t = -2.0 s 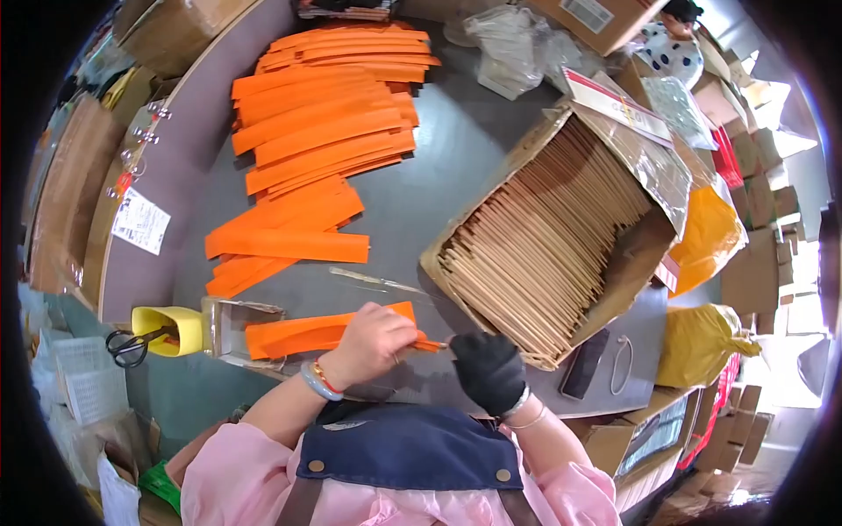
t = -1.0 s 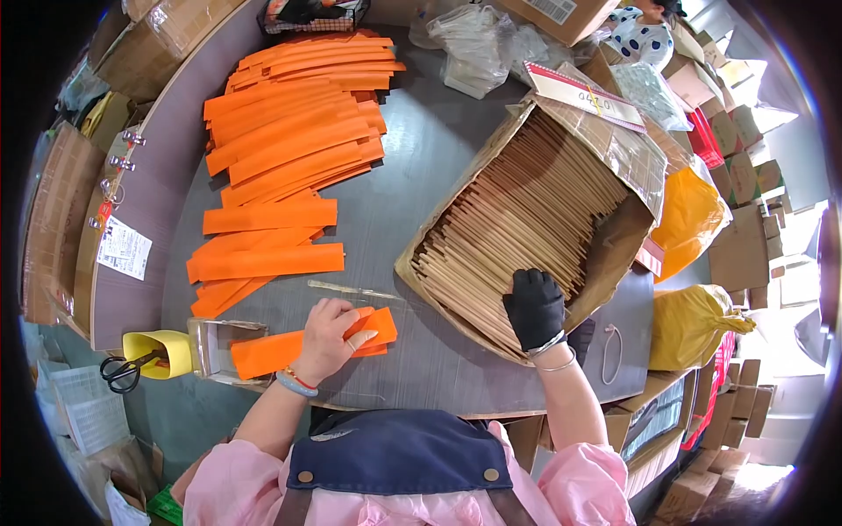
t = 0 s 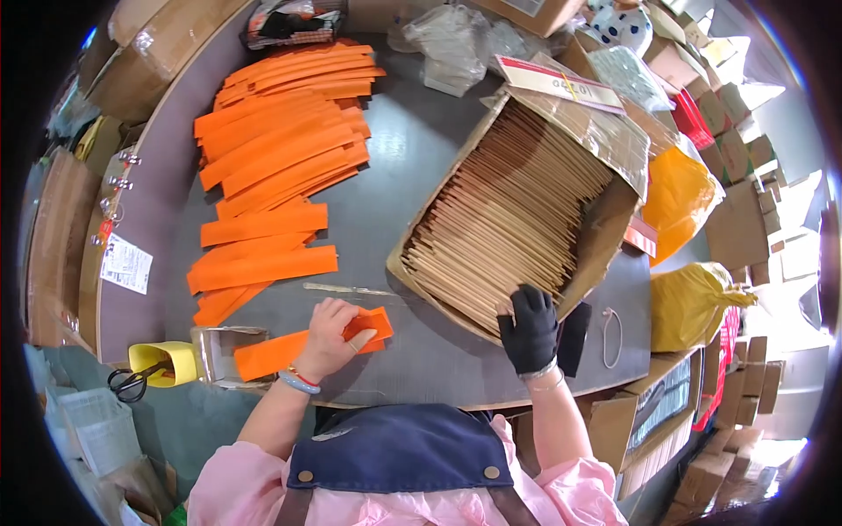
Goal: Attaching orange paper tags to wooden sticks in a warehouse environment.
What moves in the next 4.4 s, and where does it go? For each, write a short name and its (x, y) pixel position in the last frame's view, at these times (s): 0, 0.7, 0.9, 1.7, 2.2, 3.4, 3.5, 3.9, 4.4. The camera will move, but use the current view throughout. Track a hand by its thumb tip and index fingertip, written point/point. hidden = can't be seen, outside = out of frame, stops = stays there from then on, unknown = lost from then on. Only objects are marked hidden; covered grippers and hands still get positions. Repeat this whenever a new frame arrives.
orange paper sleeve: (313, 342) (312, 344) (312, 344) (313, 340) (338, 326) (259, 262) (259, 262) (259, 262) hidden
orange paper sleeve: hidden hidden hidden hidden hidden (315, 340) (316, 339) (326, 336) (257, 270)
pair of wooden sticks: hidden hidden hidden hidden hidden (460, 323) (459, 325) (413, 334) hidden
left hand: (372, 335)/(359, 317) (376, 340)/(364, 331) (377, 341)/(364, 329) (374, 337)/(366, 332) (394, 344)/(396, 334) (368, 337)/(356, 331) (368, 337)/(357, 330) (386, 345)/(383, 335) (368, 332)/(360, 310)
right hand: (503, 305)/(511, 292) (498, 296)/(505, 282) (498, 297)/(505, 281) (485, 335)/(479, 324) (424, 351)/(427, 300) (481, 328)/(473, 317) (478, 332)/(467, 320) (464, 330)/(457, 302) (495, 293)/(498, 279)

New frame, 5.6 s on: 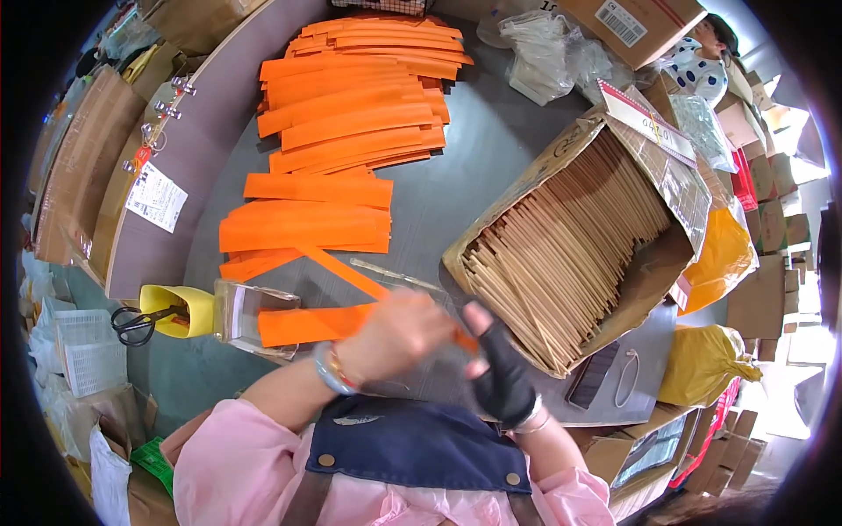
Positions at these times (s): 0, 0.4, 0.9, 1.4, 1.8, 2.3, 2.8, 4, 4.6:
orange paper sleeve: (388, 297) (308, 254) (308, 254) (308, 254) hidden hidden hidden hidden hidden
orange paper sleeve: hidden (347, 322) (348, 319) (381, 316) (304, 242) (304, 242) (304, 242) hidden hidden
orange paper sleeve: hidden hidden hidden hidden (348, 319) (348, 317) (348, 319) (309, 243) (309, 243)
thick stack of orange sleeves: hidden hidden hidden hidden hidden hidden hidden (648, 284) (663, 310)
left hand: (424, 323)/(426, 312) (412, 325)/(405, 305) (406, 330)/(402, 321) (434, 343)/(442, 334) (413, 321)/(407, 302) (414, 333)/(404, 316) (406, 327)/(399, 319) (374, 274)/(367, 251) (411, 283)/(409, 261)
right hand: (483, 345)/(500, 307) (538, 316)/(544, 305) (505, 355)/(503, 344) (482, 341)/(492, 300) (534, 317)/(541, 313) (542, 317)/(550, 307) (511, 353)/(510, 341) (646, 276)/(637, 275) (671, 300)/(668, 295)

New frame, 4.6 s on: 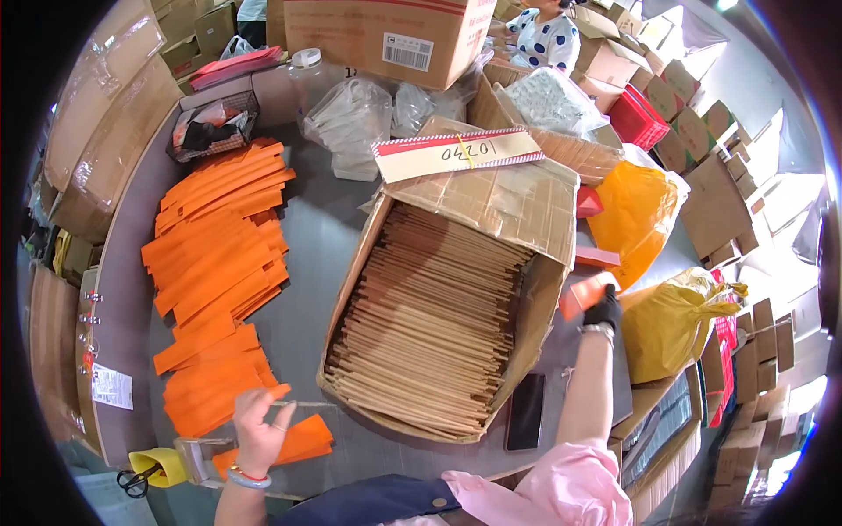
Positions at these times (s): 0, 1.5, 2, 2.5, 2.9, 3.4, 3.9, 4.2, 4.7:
thick stack of orange sleeves: (587, 295) (296, 434) (273, 472) (249, 483) (254, 464) (259, 464) (238, 467) (247, 463) (251, 459)
left hand: (286, 414)/(274, 399) (334, 426)/(340, 409) (268, 455)/(261, 440) (261, 465)/(256, 450) (272, 462)/(260, 443) (270, 470)/(253, 446) (252, 461)/(247, 454) (278, 479)/(257, 459) (296, 463)/(282, 429)
right hand: (589, 281)/(585, 277) (425, 494)/(425, 492) (461, 462)/(448, 458) (332, 444)/(326, 415) (331, 446)/(321, 413) (330, 433)/(330, 417) (329, 434)/(321, 406) (329, 431)/(325, 404) (357, 434)/(352, 412)

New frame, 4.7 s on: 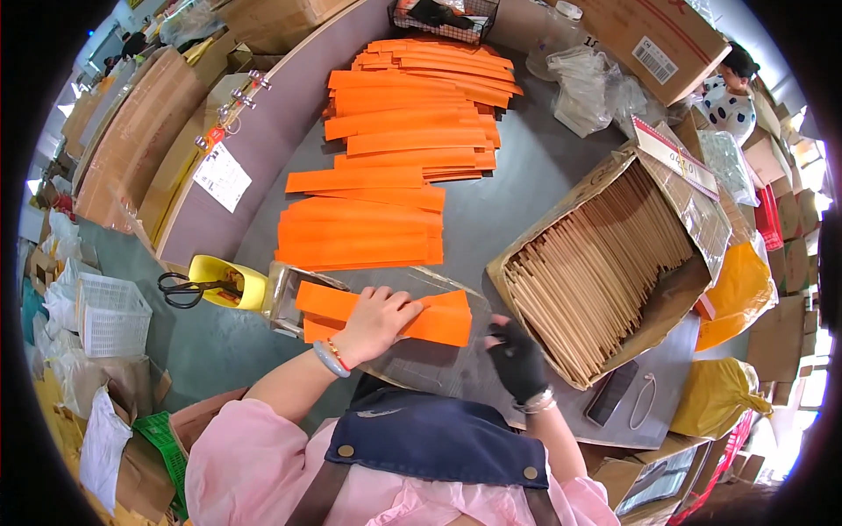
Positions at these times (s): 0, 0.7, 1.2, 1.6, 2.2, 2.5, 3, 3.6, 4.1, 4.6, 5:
orange paper sleeve: hidden hidden hidden hidden (384, 312) (381, 312) (383, 312) (434, 293) (395, 262) stops
orange paper sleeve: hidden hidden hidden hidden hidden hidden hidden hidden (389, 316) (391, 315) (402, 300)
pair of wooden sticks: hidden hidden hidden hidden hidden hidden hidden hidden hidden (530, 354) (490, 326)
left hand: (403, 341)/(421, 301) (381, 340)/(403, 299) (372, 338)/(393, 296) (432, 341)/(436, 311) (451, 338)/(444, 311) (449, 336)/(442, 317) (448, 333)/(442, 322) (475, 325)/(477, 313) (449, 337)/(442, 315) (444, 336)/(439, 326) (464, 337)/(467, 328)
right hand: (492, 341)/(499, 318) (444, 362)/(438, 306) (451, 343)/(449, 305) (575, 321)/(589, 300) (572, 324)/(584, 314) (576, 332)/(584, 319) (534, 355)/(531, 348) (518, 333)/(531, 294) (574, 325)/(581, 314) (545, 359)/(541, 352) (531, 341)/(545, 302)

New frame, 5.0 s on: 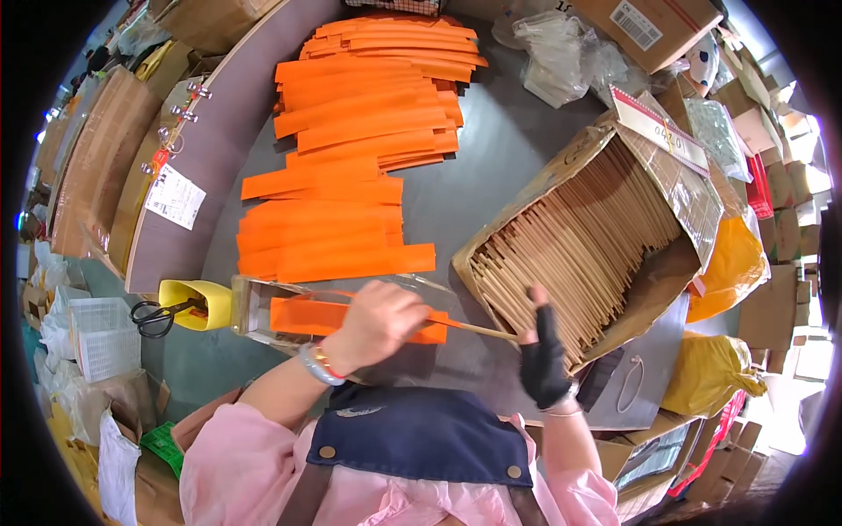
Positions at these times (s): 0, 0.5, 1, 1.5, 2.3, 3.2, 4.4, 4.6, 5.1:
orange paper sleeve: (364, 301) (342, 233) stops
orange paper sleeve: hidden (356, 318) (356, 317) (360, 317) (377, 274) (320, 257) stops
orange paper sleeve: hidden hidden hidden hidden hidden (359, 317) (340, 279) stops
pair of wooden sticks: hidden hidden (531, 327) (514, 350) hidden hidden hidden hidden hidden
left hand: (430, 337)/(432, 329) (423, 332)/(419, 310) (426, 339)/(417, 311) (429, 337)/(418, 320) (425, 315)/(425, 300) (416, 335)/(411, 326) (427, 335)/(415, 317) (421, 336)/(414, 325) (427, 341)/(419, 329)
right hand: (502, 339)/(515, 296) (538, 315)/(545, 310) (543, 332)/(541, 323) (528, 357)/(520, 344) (490, 340)/(512, 302) (514, 361)/(503, 338) (532, 323)/(543, 310) (535, 322)/(543, 310) (492, 354)/(491, 340)

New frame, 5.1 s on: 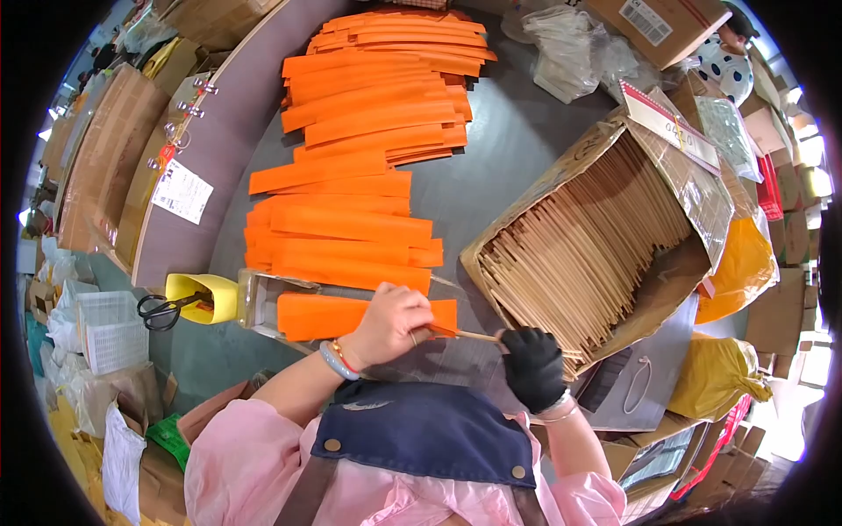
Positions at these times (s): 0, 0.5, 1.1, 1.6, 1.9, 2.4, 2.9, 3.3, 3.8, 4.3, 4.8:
orange paper sleeve: (368, 313) (340, 238) (328, 241) (328, 241) (328, 241) (328, 241) (328, 241) (328, 241) hidden hidden hidden
orange paper sleeve: hidden hidden (365, 311) (367, 309) (367, 310) (368, 310) (368, 310) (409, 311) (349, 259) stops
left hand: (434, 337)/(426, 325) (430, 303)/(428, 283) (435, 334)/(423, 312) (425, 326)/(421, 317) (433, 329)/(425, 314) (426, 329)/(420, 318) (428, 330)/(424, 319) (451, 338)/(457, 331) (435, 333)/(425, 309) (428, 330)/(422, 319) (434, 327)/(429, 317)
right hand: (499, 351)/(499, 338) (522, 325)/(533, 300) (527, 322)/(535, 316) (537, 324)/(543, 317) (532, 326)/(539, 318) (536, 332)/(542, 322) (507, 354)/(503, 339) (489, 344)/(498, 299) (526, 324)/(537, 315) (523, 352)/(523, 335) (507, 345)/(505, 338)

